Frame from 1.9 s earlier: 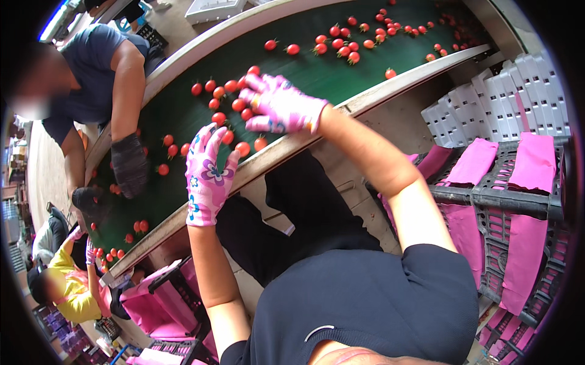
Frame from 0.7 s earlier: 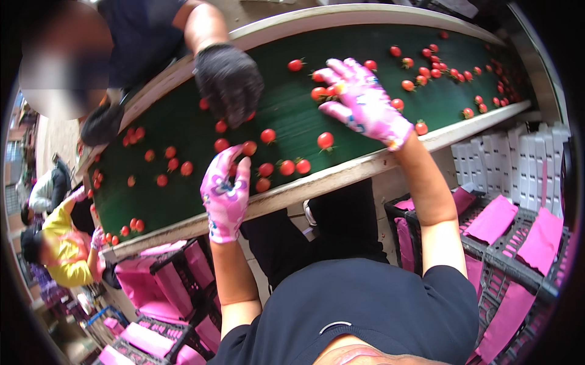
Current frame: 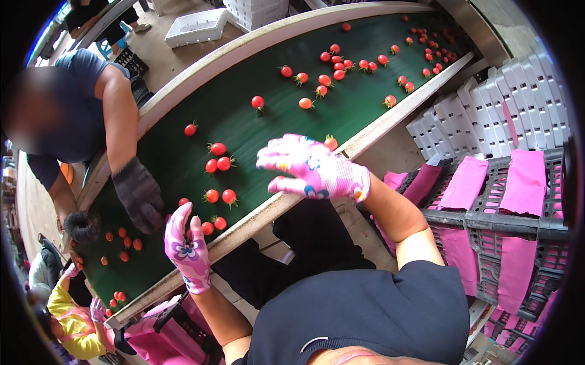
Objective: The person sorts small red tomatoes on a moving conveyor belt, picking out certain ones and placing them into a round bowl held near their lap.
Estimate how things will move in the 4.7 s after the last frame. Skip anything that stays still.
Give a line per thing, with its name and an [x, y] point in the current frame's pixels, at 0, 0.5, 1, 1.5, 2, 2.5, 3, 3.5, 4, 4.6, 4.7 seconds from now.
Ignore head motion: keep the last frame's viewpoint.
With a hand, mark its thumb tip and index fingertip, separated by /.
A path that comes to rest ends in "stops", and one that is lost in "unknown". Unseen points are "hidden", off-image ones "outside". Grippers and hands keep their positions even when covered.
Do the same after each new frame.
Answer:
small red tomato: hidden hidden hidden [285, 92] [219, 204] hidden hidden hidden hidden hidden hidden
left hand: [192, 218]/[187, 204] [191, 220]/[188, 208] [189, 220]/[187, 209] [223, 206]/[221, 193] [208, 191]/[214, 170] [217, 200]/[216, 188] [215, 201]/[215, 188] [219, 202]/[219, 190] [220, 202]/[222, 191] [215, 204]/[217, 191] [214, 206]/[217, 193]
right hand: [275, 186]/[268, 160] [278, 142]/[275, 117] [283, 111]/[281, 87] [283, 87]/[283, 81] [262, 140]/[257, 116] [313, 133]/[313, 106] [323, 119]/[327, 91] [353, 99]/[359, 78] [359, 64]/[369, 47] [307, 49]/[312, 34] [298, 62]/[297, 47]

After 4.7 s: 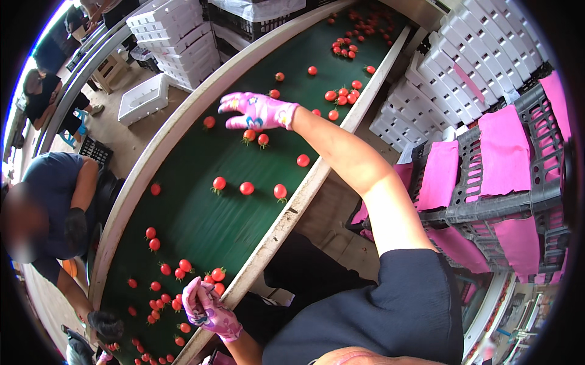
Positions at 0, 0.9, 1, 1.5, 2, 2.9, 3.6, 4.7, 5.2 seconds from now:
left hand: [198, 289]/[195, 278] [204, 284]/[199, 276] [204, 283]/[200, 275] [206, 285]/[201, 276] [206, 284]/[202, 275] [203, 283]/[200, 275] [237, 289]/[222, 276] unknown
right hand: [230, 123]/[226, 106] [293, 123]/[294, 109] [287, 125]/[278, 113] [263, 177]/[247, 165] [252, 150]/[245, 125] [257, 102]/[255, 98] [270, 253]/[253, 234] [319, 204]/[307, 207] [303, 277]/[292, 272]

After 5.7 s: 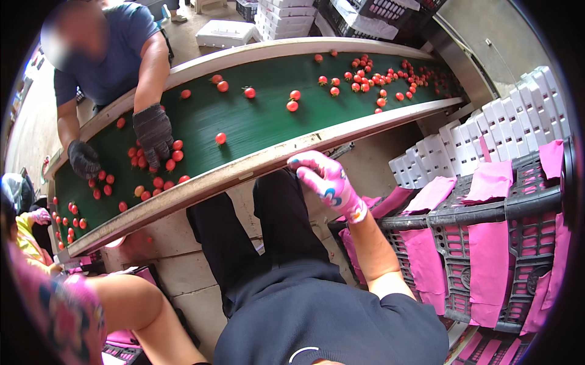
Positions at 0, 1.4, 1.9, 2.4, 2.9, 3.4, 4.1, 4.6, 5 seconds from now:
handful of small red tomatoes: hidden [283, 100] [275, 103] [267, 106] [270, 101] [263, 102] [288, 108] hidden hidden
right hand: [300, 172]/[293, 161] [293, 101]/[287, 91] [331, 112]/[330, 95] [311, 86]/[315, 71] [337, 123]/[331, 106] [331, 119]/[328, 96] [340, 87]/[349, 73] [325, 98]/[319, 81] [290, 68]/[280, 59]

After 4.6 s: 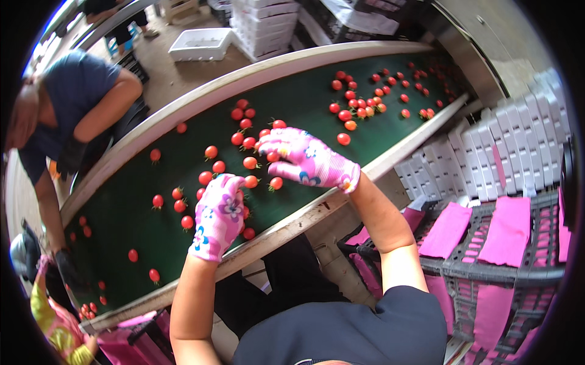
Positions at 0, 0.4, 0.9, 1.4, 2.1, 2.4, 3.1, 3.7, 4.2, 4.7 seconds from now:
handful of small red tomatoes: hidden hidden hidden hidden [200, 188] hidden hidden hidden hidden [183, 188]
left hand: [237, 195]/[243, 185] [224, 179]/[223, 168] [204, 169]/[205, 158] [181, 167]/[183, 154] [223, 173]/[221, 157] [272, 210]/[273, 187] [244, 196]/[241, 172] [270, 204]/[269, 192] [269, 187]/[267, 179] [168, 171]/[174, 156]
right hand: [272, 172]/[262, 148] [230, 130]/[216, 121] [259, 137]/[250, 127] [231, 154]/[219, 147] [333, 225]/[326, 212] [327, 253]/[314, 240] [277, 192]/[265, 162] [306, 140]/[304, 121] [214, 131]/[209, 122] [221, 165]/[215, 150]

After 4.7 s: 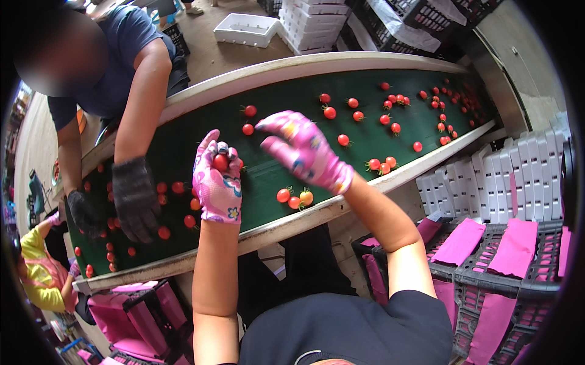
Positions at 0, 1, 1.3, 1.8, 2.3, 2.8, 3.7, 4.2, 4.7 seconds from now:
handful of small red tomatoes: [220, 162] [229, 148] [234, 153] [239, 154] [231, 154] [223, 154] [225, 158] [223, 158] [240, 161]
left hand: [209, 143]/[216, 131] [207, 130]/[231, 136] [219, 128]/[229, 152] [228, 135]/[247, 129] [201, 142]/[217, 130] [197, 129]/[222, 117] [204, 130]/[227, 118] [200, 132]/[224, 121] [222, 132]/[244, 125]
right hand: [266, 144]/[263, 129] [273, 164]/[266, 134] [346, 131]/[346, 123] [246, 123]/[237, 116] [218, 186]/[207, 149] [298, 149]/[303, 121] [348, 116]/[363, 92] [364, 86]/[361, 80] [398, 98]/[402, 96]

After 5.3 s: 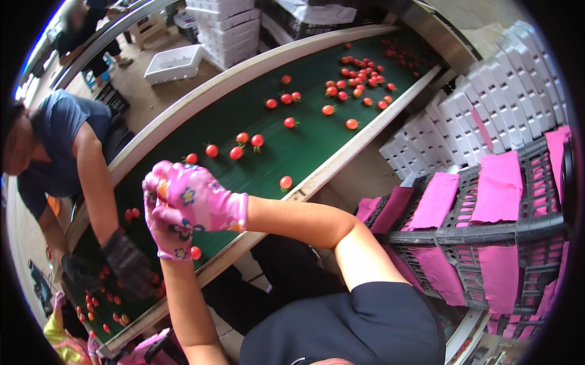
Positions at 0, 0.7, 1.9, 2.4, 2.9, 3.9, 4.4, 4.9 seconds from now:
handful of small red tomatoes: [152, 214] [125, 226] [146, 229] [167, 237] [154, 237] [153, 238] [150, 236] [154, 205]
small red tomato: hidden hidden hidden hidden hidden [305, 89] [233, 123] [157, 171]
left hand: [142, 195]/[162, 171] [94, 221]/[112, 190] [126, 217]/[141, 198] [155, 228]/[173, 213] [137, 230]/[153, 208] [137, 230]/[152, 209] [135, 226]/[151, 206] [125, 207]/[134, 189]
right hand: [159, 212]/[155, 186] [235, 195]/[220, 174] [207, 159]/[205, 135] [244, 172]/[241, 149] [320, 114]/[313, 105] [313, 89]/[303, 82] [266, 115]/[271, 106] [158, 164]/[151, 160]

